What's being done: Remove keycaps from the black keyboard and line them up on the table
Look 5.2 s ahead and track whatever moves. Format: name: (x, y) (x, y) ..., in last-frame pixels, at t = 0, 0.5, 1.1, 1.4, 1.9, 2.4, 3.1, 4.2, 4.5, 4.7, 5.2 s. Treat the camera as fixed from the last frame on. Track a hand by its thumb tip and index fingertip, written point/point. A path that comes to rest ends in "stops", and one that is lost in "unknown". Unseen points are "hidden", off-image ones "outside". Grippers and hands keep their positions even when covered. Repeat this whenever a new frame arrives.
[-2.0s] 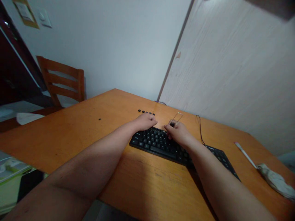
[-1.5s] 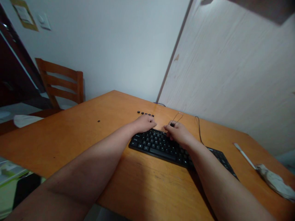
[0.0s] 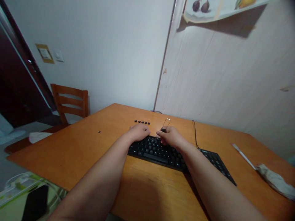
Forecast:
wire keycap puller with black handle: (164, 130) (163, 131) (166, 130) (166, 130) (165, 131) (167, 130) (164, 131) (167, 131) (166, 131) (166, 130) (170, 126)
left hand: (149, 133)/(146, 137) (149, 132)/(146, 137) (149, 133)/(147, 137) (149, 133)/(147, 137) (150, 133)/(148, 137) (153, 135)/(148, 137) (150, 135)/(149, 137) (150, 135)/(149, 136) (150, 135)/(149, 137) (150, 135)/(149, 137) (156, 134)/(156, 133)
right hand: (156, 133)/(160, 136) (156, 134)/(158, 137) (159, 133)/(162, 136) (159, 133)/(161, 136) (159, 134)/(160, 136) (161, 133)/(162, 136) (159, 133)/(161, 137) (161, 134)/(162, 136) (161, 134)/(162, 136) (161, 132)/(163, 136) (163, 127)/(164, 129)

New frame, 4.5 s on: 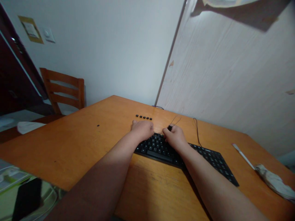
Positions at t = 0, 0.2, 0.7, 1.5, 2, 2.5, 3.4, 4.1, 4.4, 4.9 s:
wire keycap puller with black handle: (170, 128) (170, 127) (176, 123) (173, 122) (167, 127) (166, 129) (161, 120) (157, 120) stops
black keycap: hidden hidden (163, 129) (160, 125) (160, 126) (160, 126) (158, 120) (154, 120) stops
left hand: (153, 131)/(151, 133) (152, 131)/(151, 133) (159, 130)/(159, 129) (159, 128)/(159, 127) (159, 128)/(160, 127) (159, 129)/(160, 127) (143, 115)/(142, 118) stops
right hand: (164, 130)/(166, 133) (165, 129)/(166, 133) (167, 123)/(169, 126) (167, 120)/(163, 120) (161, 128)/(161, 126) (161, 129)/(161, 127) (159, 123)/(160, 122) (155, 122)/(155, 121) stops

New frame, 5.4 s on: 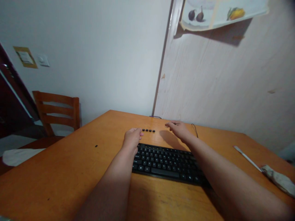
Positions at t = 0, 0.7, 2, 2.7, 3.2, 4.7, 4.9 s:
wire keycap puller with black handle: (173, 125) (181, 139) (172, 143) (175, 142) (178, 140) (173, 144) (172, 143)
left hand: (142, 129)/(142, 132) (146, 132)/(145, 135) (146, 133)/(146, 137) (159, 144)/(157, 145) (157, 146)/(156, 147) (164, 143)/(163, 141) (163, 143)/(163, 141)
right hand: (168, 124)/(167, 128) (172, 139)/(175, 144) (166, 143)/(168, 146) (170, 143)/(171, 147) (172, 141)/(175, 145) (167, 144)/(166, 142) (166, 144)/(166, 141)

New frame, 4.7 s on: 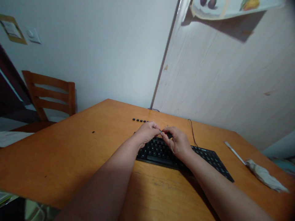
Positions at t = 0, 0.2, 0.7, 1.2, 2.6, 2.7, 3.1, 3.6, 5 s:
wire keycap puller with black handle: (169, 135) (168, 135) (168, 128) (160, 123) (159, 122) (159, 122) (159, 122) (158, 122) (177, 133)
black keycap: (161, 131) (161, 132) (161, 127) (156, 123) stops
left hand: (160, 133)/(159, 131) (160, 134)/(160, 132) (145, 120)/(145, 121) (141, 118)/(141, 120) (140, 119)/(140, 120) (140, 119)/(140, 120) (140, 119)/(140, 120) (140, 119)/(141, 121) (153, 130)/(150, 133)
right hand: (163, 135)/(162, 133) (163, 135)/(162, 132) (162, 130)/(162, 129) (157, 125)/(157, 125) (155, 125)/(156, 125) (156, 125)/(156, 125) (156, 125)/(156, 125) (156, 125)/(156, 125) (169, 133)/(172, 137)

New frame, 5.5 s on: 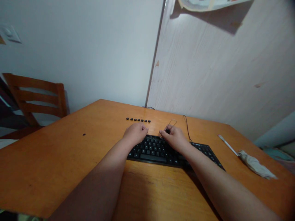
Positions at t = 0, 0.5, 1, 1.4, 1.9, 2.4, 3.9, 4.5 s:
wire keycap puller with black handle: (168, 131) (163, 132) (169, 131) (172, 129) (173, 127) (169, 129) (157, 121) (156, 121)
black keycap: hidden hidden hidden hidden (159, 131) (156, 131) (153, 122) (153, 122)
left hand: (147, 130)/(144, 134) (148, 131)/(145, 135) (148, 135)/(146, 137) (148, 134)/(146, 137) (159, 132)/(158, 130) (155, 131)/(155, 128) (139, 121)/(140, 122) (139, 121)/(140, 122)
right hand: (161, 131)/(165, 135) (159, 134)/(161, 136) (164, 132)/(165, 136) (166, 130)/(169, 133) (164, 125)/(167, 132) (162, 128)/(159, 124) (154, 123)/(154, 123) (154, 123)/(154, 123)

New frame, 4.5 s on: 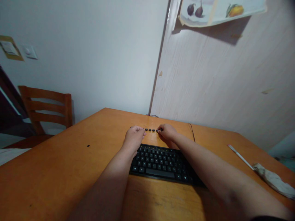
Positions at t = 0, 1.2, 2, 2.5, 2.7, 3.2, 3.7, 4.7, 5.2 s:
wire keycap puller with black handle: (161, 130) (185, 140) (183, 139) (179, 142) (177, 144) (173, 146) (178, 143) (185, 139) (183, 139)
black keycap: hidden hidden hidden hidden hidden hidden hidden (173, 146) (166, 143)
left hand: (145, 131)/(145, 132) (149, 134)/(148, 137) (149, 135)/(148, 137) (149, 135)/(149, 138) (149, 136)/(149, 138) (150, 136)/(149, 139) (153, 145)/(152, 146) (154, 145)/(153, 148) (168, 146)/(167, 143)
right hand: (158, 132)/(158, 131) (175, 141)/(180, 144) (175, 140)/(178, 144) (173, 143)/(175, 146) (171, 144)/(174, 148) (169, 147)/(171, 149) (173, 144)/(177, 150) (177, 138)/(180, 145) (173, 137)/(175, 143)

